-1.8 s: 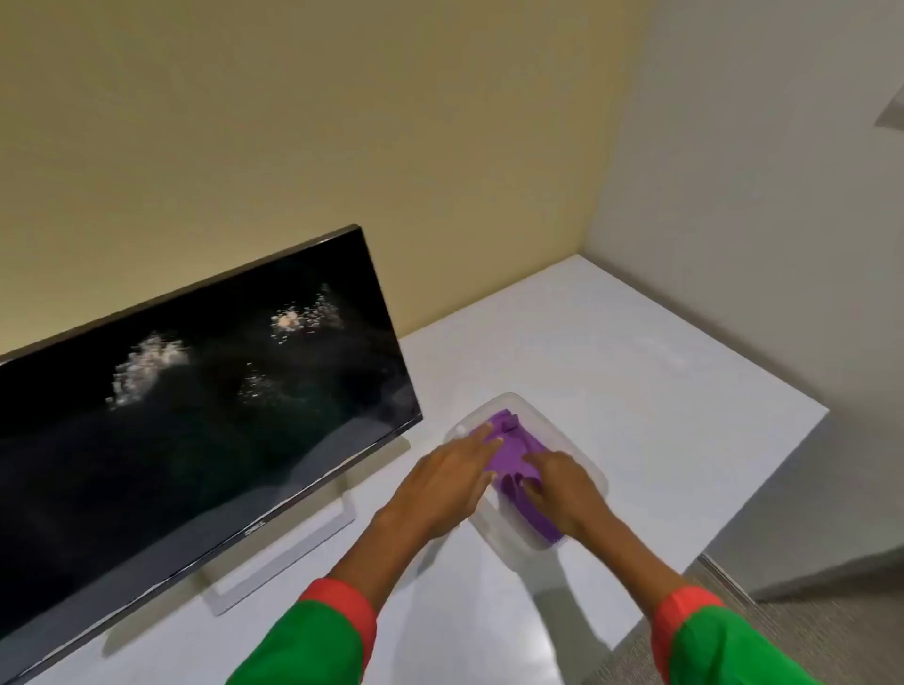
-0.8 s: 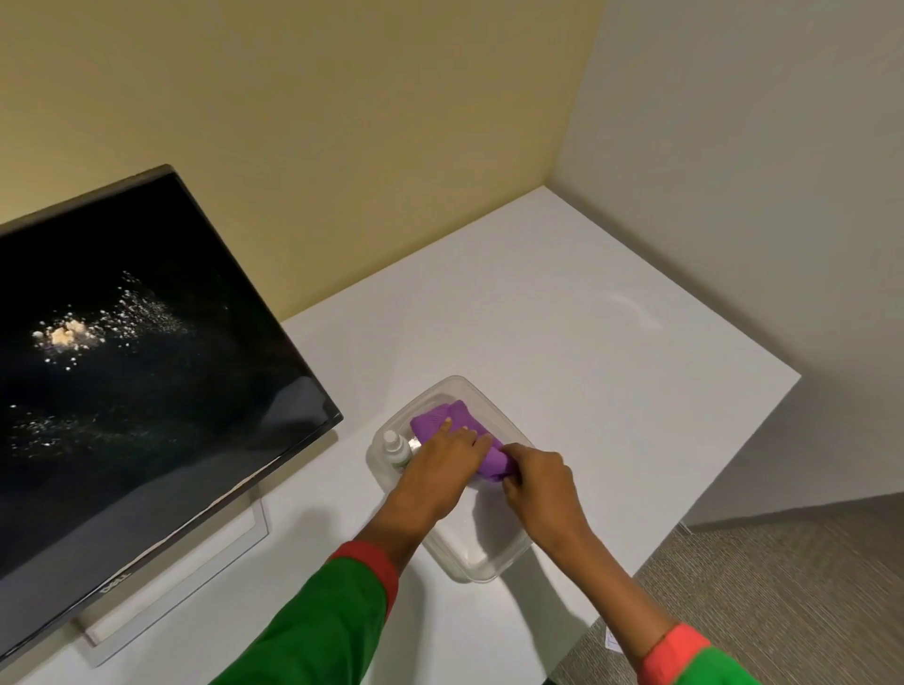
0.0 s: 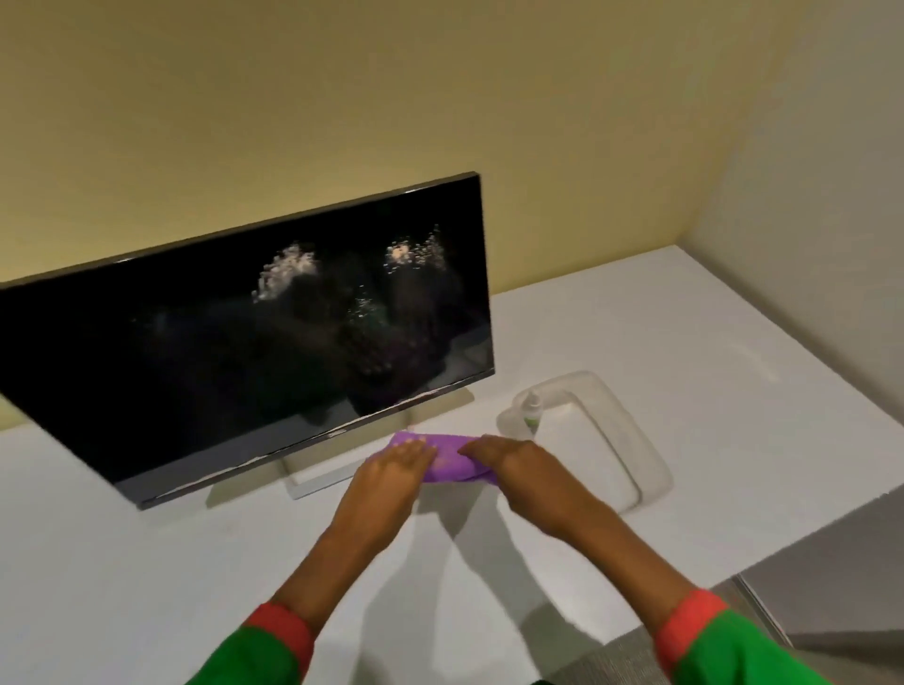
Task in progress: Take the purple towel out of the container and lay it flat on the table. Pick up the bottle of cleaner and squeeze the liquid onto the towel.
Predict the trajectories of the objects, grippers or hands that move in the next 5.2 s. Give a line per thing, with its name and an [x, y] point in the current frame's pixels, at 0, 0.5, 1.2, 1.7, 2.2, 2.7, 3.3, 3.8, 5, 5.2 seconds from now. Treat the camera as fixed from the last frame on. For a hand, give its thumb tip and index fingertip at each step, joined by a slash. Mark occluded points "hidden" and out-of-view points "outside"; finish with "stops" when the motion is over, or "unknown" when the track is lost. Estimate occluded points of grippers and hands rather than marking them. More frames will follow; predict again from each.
purple towel: [446, 459] [417, 544] stops
small white cleaner bottle with green label: [531, 415] [531, 415] [531, 415] [532, 398] [401, 505] [374, 532] [441, 550] [435, 531] [418, 540] [412, 548]
small clear bottle cap: [533, 400] [533, 400] [533, 400] [539, 378] [363, 443] [345, 501] [385, 494] [351, 516] [332, 548] [333, 548]
left hand: [416, 503]/[436, 459] [405, 593]/[374, 533] [422, 549]/[401, 489] [415, 482]/[399, 443] [352, 432]/[390, 423] [348, 488]/[359, 490] [393, 487]/[392, 481] [358, 515]/[356, 498] [338, 546]/[329, 528] [338, 546]/[330, 530]
right hand: [506, 472]/[461, 441] [418, 577]/[436, 548] [560, 422]/[562, 403] [526, 411]/[536, 397] [389, 480]/[376, 516] [350, 543]/[379, 528] [418, 526]/[407, 532] [408, 535]/[419, 512] [388, 538]/[379, 491] [384, 559]/[372, 517]

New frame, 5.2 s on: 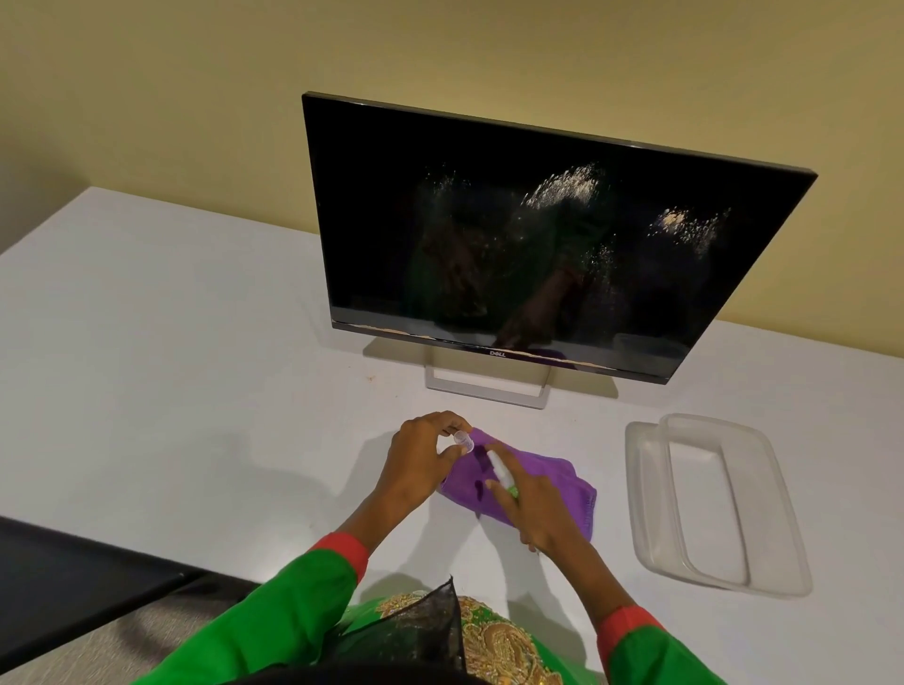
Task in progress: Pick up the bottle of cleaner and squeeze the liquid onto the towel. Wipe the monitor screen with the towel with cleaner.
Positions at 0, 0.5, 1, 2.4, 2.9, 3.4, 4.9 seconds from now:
purple towel: [514, 484] [514, 484] [514, 484] [520, 492] [510, 499] [428, 419] [409, 240]
small white cleaner bottle with green label: [508, 486] [500, 486] [630, 489] [633, 497] stops
small clear bottle cap: [463, 442] [467, 440] [549, 445] [604, 480] stops
left hand: [467, 443]/[466, 427] [477, 439]/[472, 426] [554, 453]/[560, 441] [480, 439]/[486, 419] [383, 404]/[389, 384] [409, 370]/[408, 339] [286, 121]/[315, 78]
right hand: [488, 478]/[491, 439] [479, 480]/[491, 438] [613, 472]/[673, 420] [530, 459]/[526, 419] [492, 489]/[506, 461] [432, 405]/[444, 385] [391, 244]/[388, 193]

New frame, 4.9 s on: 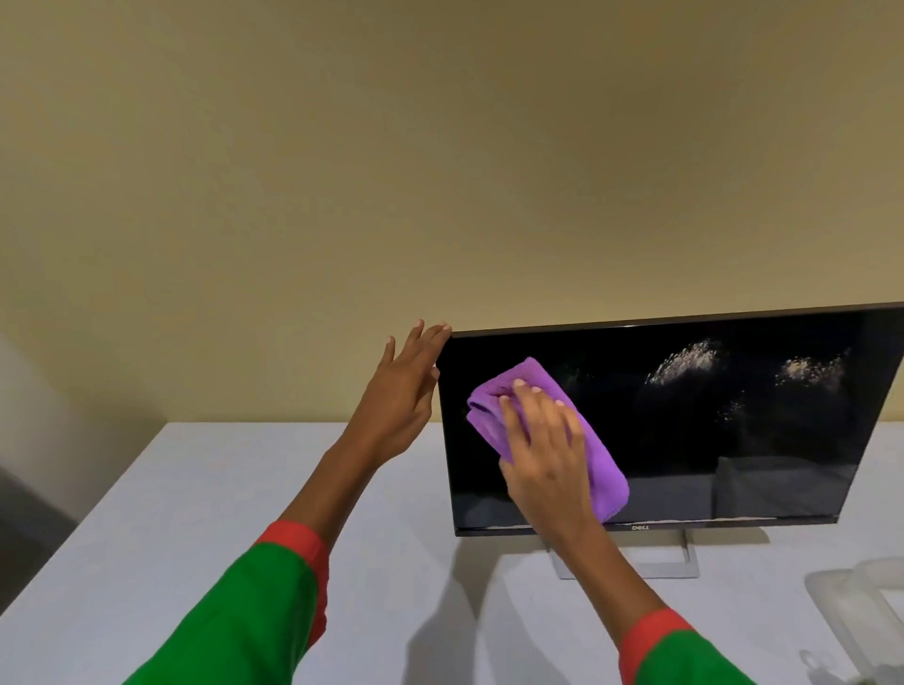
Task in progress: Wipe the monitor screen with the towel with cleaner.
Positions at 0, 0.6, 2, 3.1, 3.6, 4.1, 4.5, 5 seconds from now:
purple towel: [548, 441] [602, 417] [579, 402] [601, 437] [679, 435] [697, 397] [661, 454] [733, 409]
left hand: [426, 364]/[445, 324] [417, 364]/[448, 324] [460, 366]/[454, 322] [563, 350]/[552, 316] [555, 348]/[557, 319] [553, 347]/[556, 320] [547, 344]/[554, 320] [545, 344]/[555, 322]
right hand: [523, 444]/[515, 400] [576, 429]/[570, 378] [559, 415]/[561, 355] [563, 455]/[576, 386] [645, 437]/[686, 387] [665, 398]/[708, 337] [627, 461]/[663, 406] [708, 406]/[762, 358]

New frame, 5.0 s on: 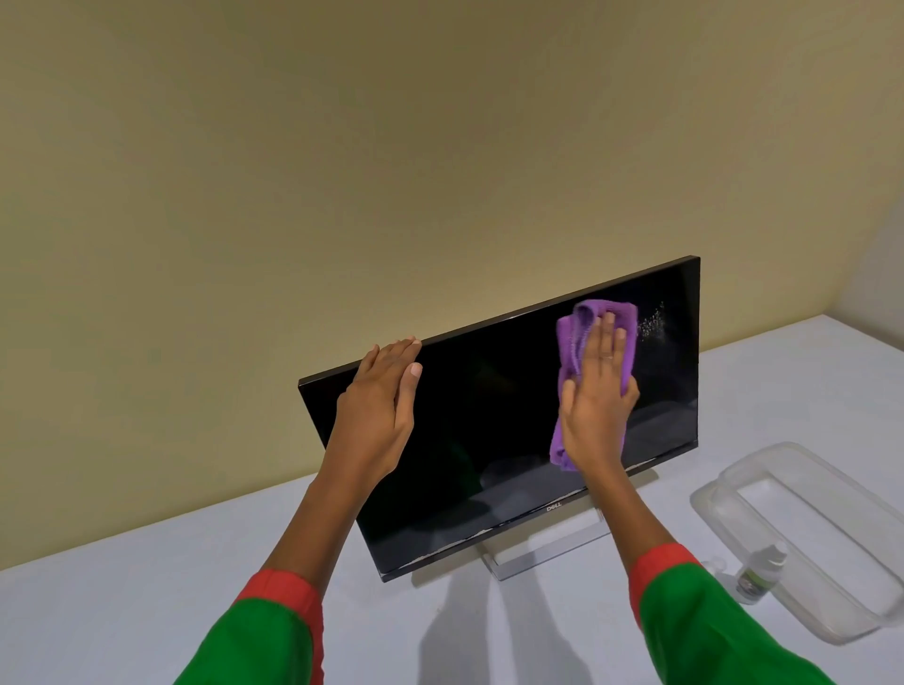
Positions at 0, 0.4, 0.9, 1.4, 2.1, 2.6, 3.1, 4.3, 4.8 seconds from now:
purple towel: [593, 379] [570, 423] [644, 387] [638, 346] [632, 364] [658, 429] [638, 392] [610, 455] [655, 390]
right hand: [576, 380]/[605, 327] [550, 414]/[576, 361] [633, 370]/[674, 329] [627, 340]/[654, 284] [610, 350]/[649, 306] [652, 410]/[688, 379] [628, 378]/[657, 333] [593, 448]/[615, 397] [640, 378]/[673, 332]

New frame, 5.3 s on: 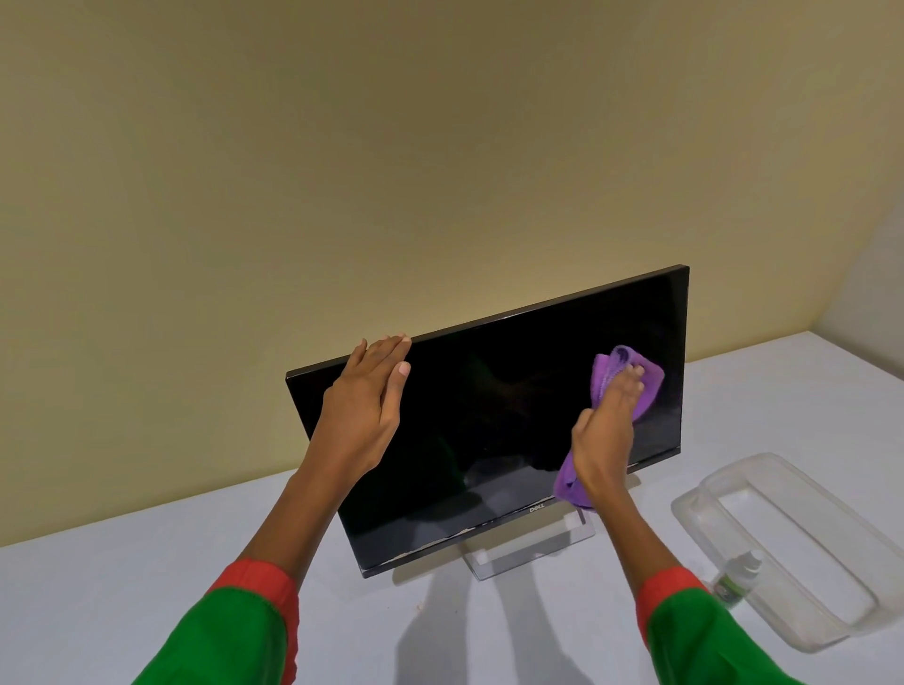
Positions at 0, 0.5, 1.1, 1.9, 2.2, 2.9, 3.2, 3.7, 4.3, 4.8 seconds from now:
purple towel: [606, 421] [645, 415] [597, 391] [554, 408] [541, 472] [545, 485] [572, 409] [547, 466] [545, 458] [478, 417]
left hand: [400, 364]/[408, 335] [400, 362]/[410, 336] [401, 362]/[409, 336] [400, 364]/[408, 335] [399, 362]/[408, 335] [399, 363]/[406, 335] [399, 365]/[404, 335] [326, 385]/[315, 356] [286, 395]/[299, 363] [286, 405]/[297, 362]
right hand: [595, 407]/[632, 366] [640, 400]/[677, 367] [587, 407]/[582, 344] [557, 431]/[538, 368] [542, 491]/[512, 435] [538, 489]/[497, 458] [570, 421]/[539, 373] [535, 482]/[491, 448] [539, 471]/[486, 445] [468, 420]/[422, 394]

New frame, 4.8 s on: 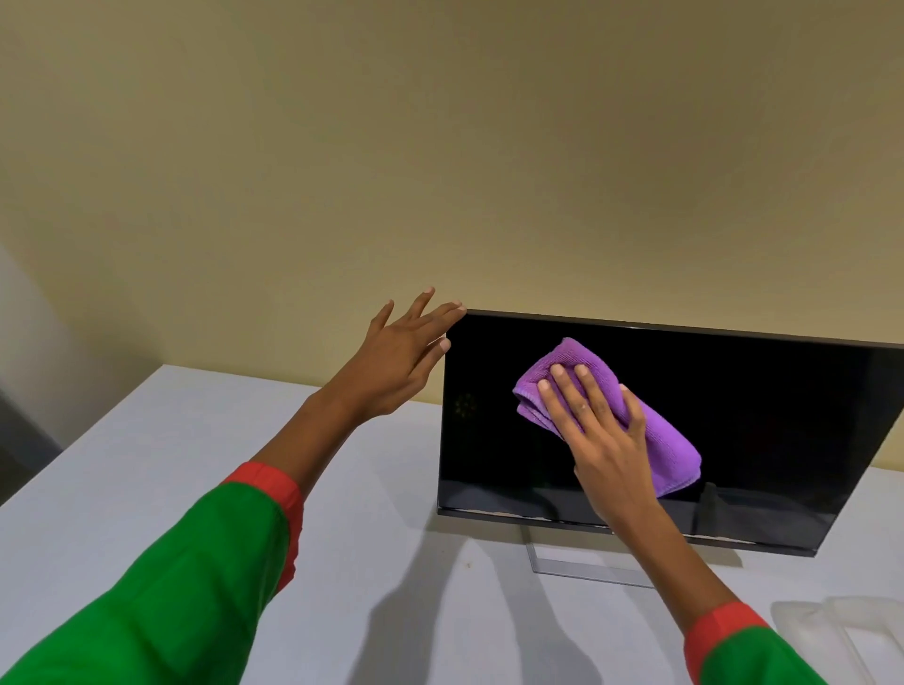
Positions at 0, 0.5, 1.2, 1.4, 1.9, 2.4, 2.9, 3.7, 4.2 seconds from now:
purple towel: [609, 419] [533, 456] [546, 465] [549, 415] [551, 439] [673, 423] [716, 402] [826, 421] [743, 544]
left hand: [444, 337]/[463, 304] [430, 343]/[458, 303] [442, 346]/[449, 309] [437, 346]/[447, 306] [444, 349]/[469, 300] [508, 342]/[512, 302] [616, 356]/[618, 315] [737, 369]/[751, 330] [731, 370]/[749, 330]
right hand: [596, 418]/[559, 376] [500, 458]/[463, 430] [518, 474]/[481, 443] [526, 414]/[498, 377] [515, 434]/[491, 402] [647, 432]/[678, 368] [707, 422]/[721, 343] [793, 436]/[850, 359] [749, 530]/[819, 529]

